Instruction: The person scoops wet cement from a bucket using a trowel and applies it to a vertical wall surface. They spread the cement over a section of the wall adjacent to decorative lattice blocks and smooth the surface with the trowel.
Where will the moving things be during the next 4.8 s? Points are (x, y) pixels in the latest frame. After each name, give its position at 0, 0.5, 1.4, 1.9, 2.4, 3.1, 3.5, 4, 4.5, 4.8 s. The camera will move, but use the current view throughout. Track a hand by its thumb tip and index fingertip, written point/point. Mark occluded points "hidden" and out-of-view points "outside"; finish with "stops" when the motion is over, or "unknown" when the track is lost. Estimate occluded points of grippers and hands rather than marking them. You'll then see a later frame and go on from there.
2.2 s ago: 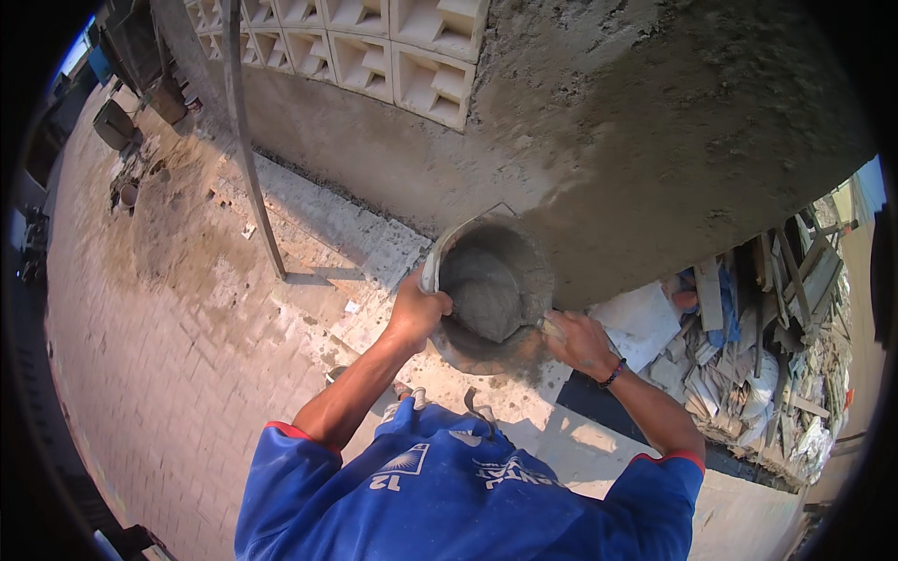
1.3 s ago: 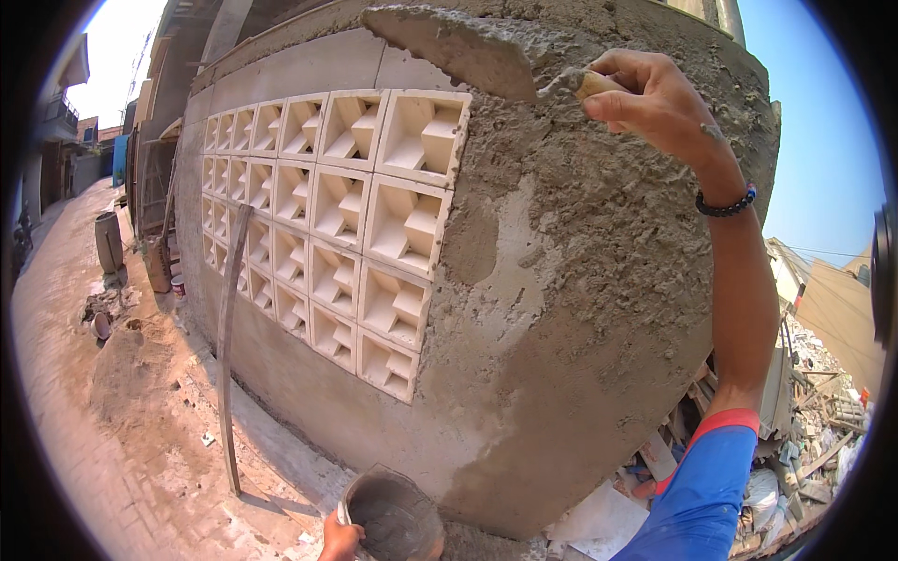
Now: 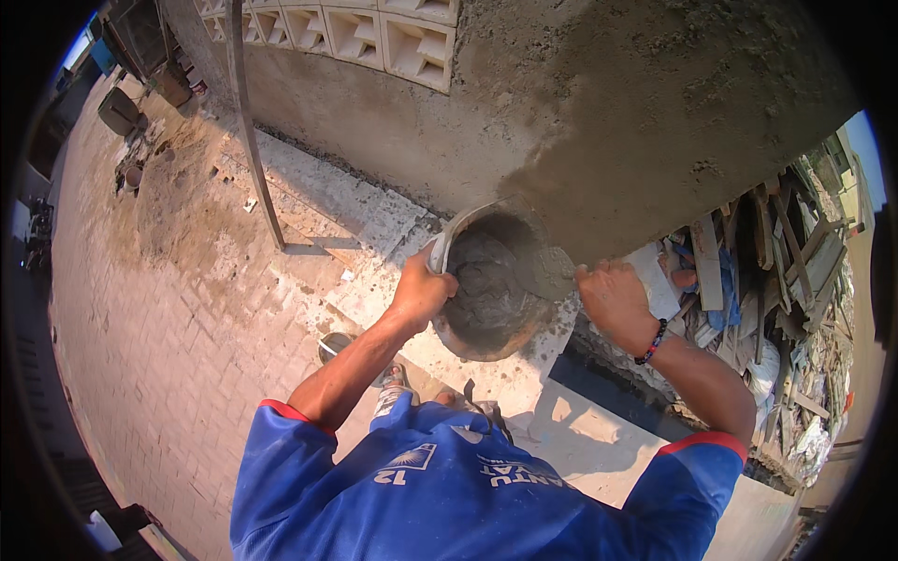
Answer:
round cement bucket: (492, 283) (486, 262) (470, 259) (468, 253) (459, 234) (424, 205) (411, 224) (414, 291) (411, 333) (392, 351)
wooden-handled trowel: (553, 273) (505, 278) hidden hidden (524, 236) (448, 221) hidden hidden (710, 6) (461, 348)
left hand: (450, 284)/(453, 246) (443, 267)/(447, 229) (427, 282)/(413, 237) (425, 270)/(418, 234) (416, 238)/(421, 201) (371, 219)/(382, 186) (356, 241)/(358, 198) (371, 321)/(372, 336) (368, 355)/(358, 317) (355, 364)/(356, 328)
right hand: (591, 291)/(591, 281) (548, 312)/(549, 287) unknown

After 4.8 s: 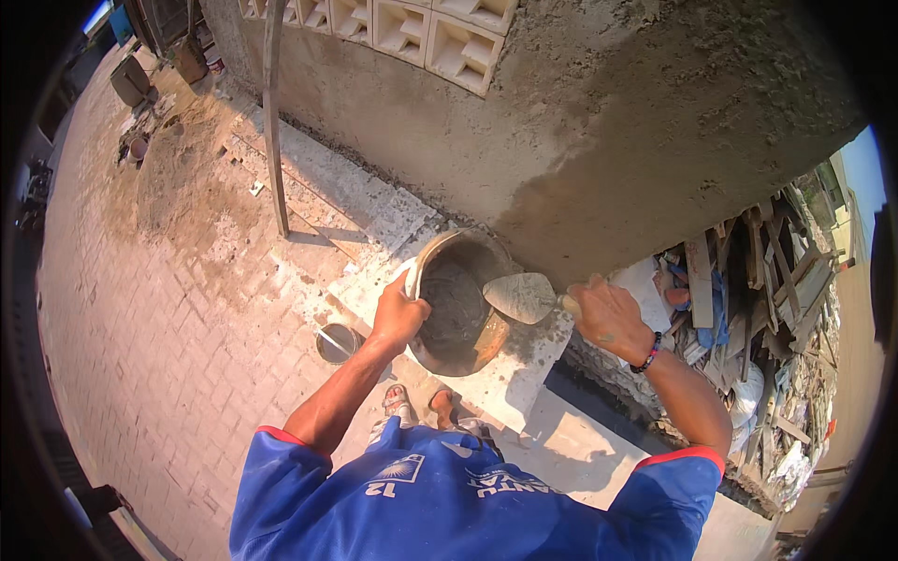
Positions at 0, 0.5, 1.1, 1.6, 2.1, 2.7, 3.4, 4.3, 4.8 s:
round cement bucket: (460, 303) (475, 328) (548, 235) (553, 231) (519, 247) (448, 412) (479, 518) (459, 426) (478, 341)
wooden-handled trowel: (533, 299) (477, 349) (581, 244) hidden hidden (601, 378) (493, 516) (506, 438) (745, 156)
left hand: (421, 315)/(422, 279) (432, 325)/(442, 279) (494, 242)/(498, 193) (517, 247)/(505, 200) (462, 291)/(460, 302) (404, 420)/(405, 382) (435, 517)/(449, 480) (406, 436)/(411, 385) (443, 372)/(423, 326)
right hand: (581, 315)/(578, 301) (516, 365)/(510, 345) (635, 282)/(634, 253) unknown

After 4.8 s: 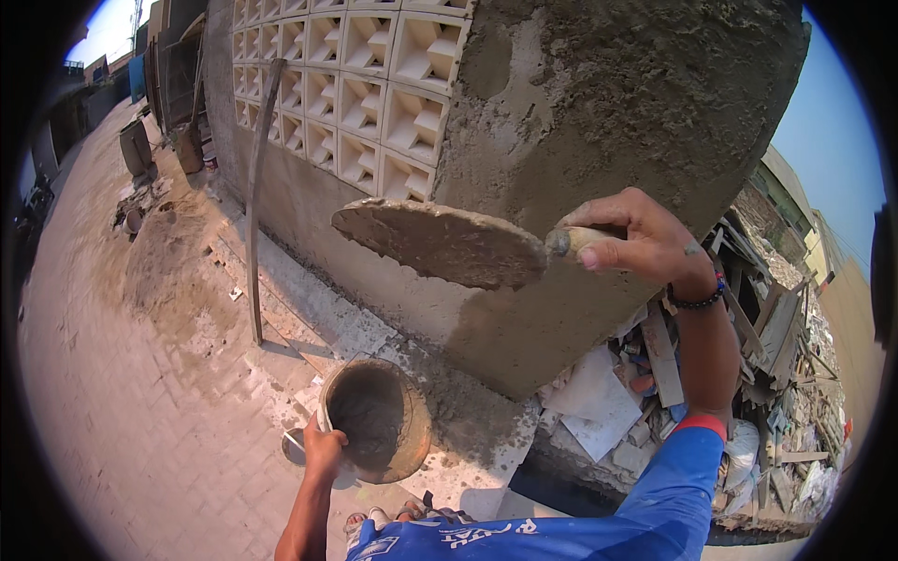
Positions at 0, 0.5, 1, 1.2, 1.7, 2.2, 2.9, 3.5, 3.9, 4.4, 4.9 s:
round cement bucket: (375, 419) (405, 414) (406, 374) (383, 365) (363, 348) (369, 363) (427, 337) (396, 286) (361, 294) (350, 306) (385, 270)
wooden-handled trowel: (477, 248) (562, 233) (440, 385) (397, 397) (389, 345) (489, 228) (457, 336) (412, 306) (379, 248) (504, 123) (412, 276)
left hand: (344, 438)/(334, 404) (377, 427)/(372, 401) (379, 378)/(386, 348) (352, 366)/(362, 337) (328, 353)/(335, 323) (340, 376)/(339, 350) (396, 340)/(397, 314) (362, 288)/(369, 266) (334, 297)/(338, 276) (324, 312)/(327, 292) (359, 269)/(365, 251)
right hand: (577, 257)/(563, 239) (601, 255)/(601, 246) (460, 403)/(461, 395) (416, 413)/(422, 398) (428, 373)/(435, 351) (537, 236)/(543, 233) (485, 342)/(484, 337) (445, 323)/(448, 308) (436, 249)/(438, 231) (524, 144)/(533, 138) (437, 278)/(437, 276)

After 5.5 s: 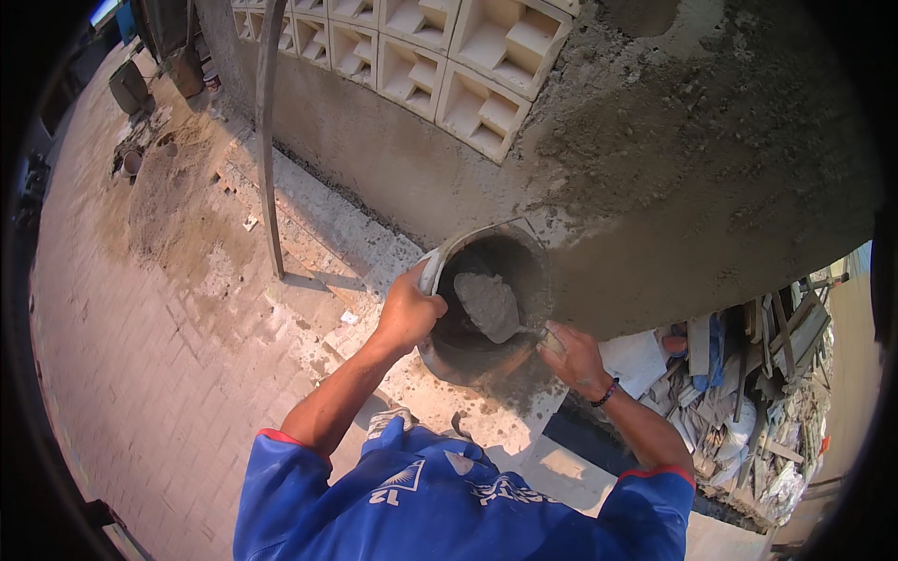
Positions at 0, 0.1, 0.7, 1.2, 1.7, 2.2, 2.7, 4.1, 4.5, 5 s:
round cement bucket: (483, 304) (471, 301) (390, 298) (390, 305) (360, 322) (350, 327) (359, 334) (344, 340) (363, 345) (361, 353)
wooden-handled trowel: (502, 317) (499, 313) (527, 207) (565, 152) (536, 167) (588, 119) (547, 145) (589, 54) (520, 238) (548, 166)
left hand: (438, 302)/(441, 262) (424, 300)/(426, 262) (353, 310)/(350, 276) (355, 320)/(352, 290) (328, 339)/(324, 310) (318, 342)/(311, 315) (326, 348)/(322, 319) (315, 356)/(309, 326) (329, 363)/(324, 333) (332, 370)/(326, 341)
right hand: (543, 350)/(548, 324) (547, 342)/(550, 316) (593, 203)/(592, 189) (618, 179)/(622, 157) (569, 191)/(576, 179) (624, 162)/(633, 144) (575, 177)/(566, 164) (629, 97)/(645, 76) (547, 247)/(541, 221) (564, 200)/(570, 188)

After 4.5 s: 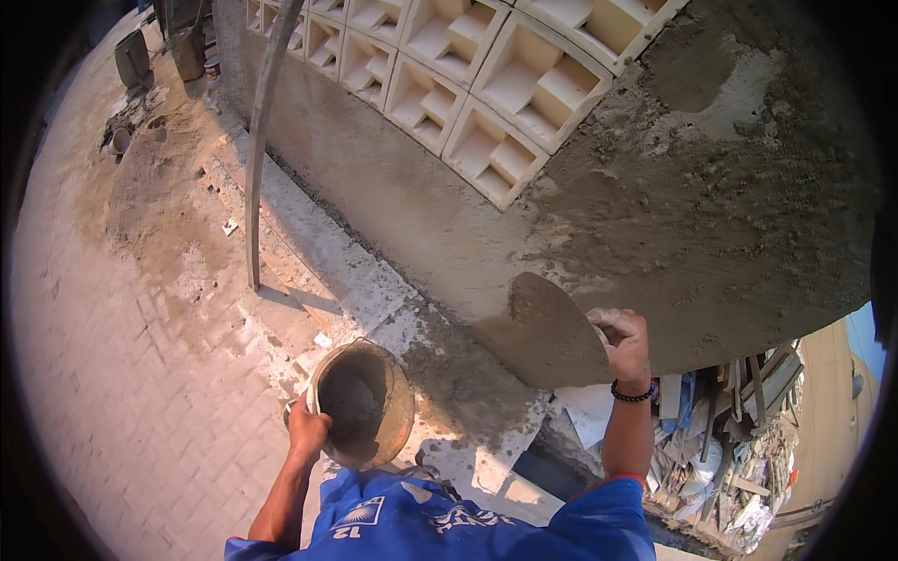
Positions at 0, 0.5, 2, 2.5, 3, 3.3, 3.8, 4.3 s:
round cement bucket: (362, 404) (359, 410) (367, 413) (360, 410) (364, 426) (387, 447) (435, 496) (530, 486)
wooden-handled trowel: (561, 334) (580, 239) (583, 225) (537, 252) (637, 250) (602, 463) (684, 357) (555, 470)
left hand: (326, 421)/(320, 387) (328, 426)/(321, 394) (335, 430)/(329, 399) (328, 430)/(320, 397) (329, 440)/(323, 408) (351, 464)/(343, 432) (402, 510)/(391, 478) (499, 498)/(499, 458)
right hand: (590, 350)/(583, 316) (593, 279)/(598, 264) (593, 270)/(598, 253) (541, 274)/(548, 266) (660, 309)/(673, 283) (688, 464)/(693, 407) (703, 405)/(705, 375) (581, 482)/(582, 476)

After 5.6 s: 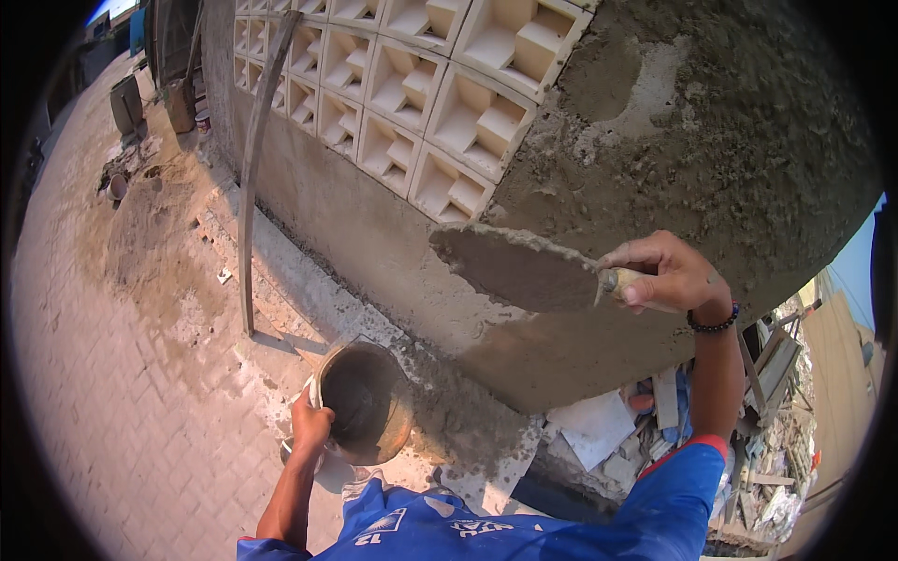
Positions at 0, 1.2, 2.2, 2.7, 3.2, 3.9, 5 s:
round cement bucket: (361, 404) (471, 381) (563, 463) (620, 473) (638, 446) (505, 506) (484, 524)
wooden-handled trowel: (547, 275) (509, 368) (594, 447) (595, 484) (638, 449) hidden (645, 525)
left hand: (329, 414)/(323, 379) (432, 380)/(433, 336) (542, 456)/(546, 425) (604, 468)/(611, 438) (604, 465)/(609, 436) (471, 525)/(461, 492) (450, 540)/(444, 511)
right hand: (623, 285)/(610, 259) (527, 391)/(531, 389) (616, 463)/(617, 458) (614, 488)/(613, 473) (651, 481)/(652, 466) unknown

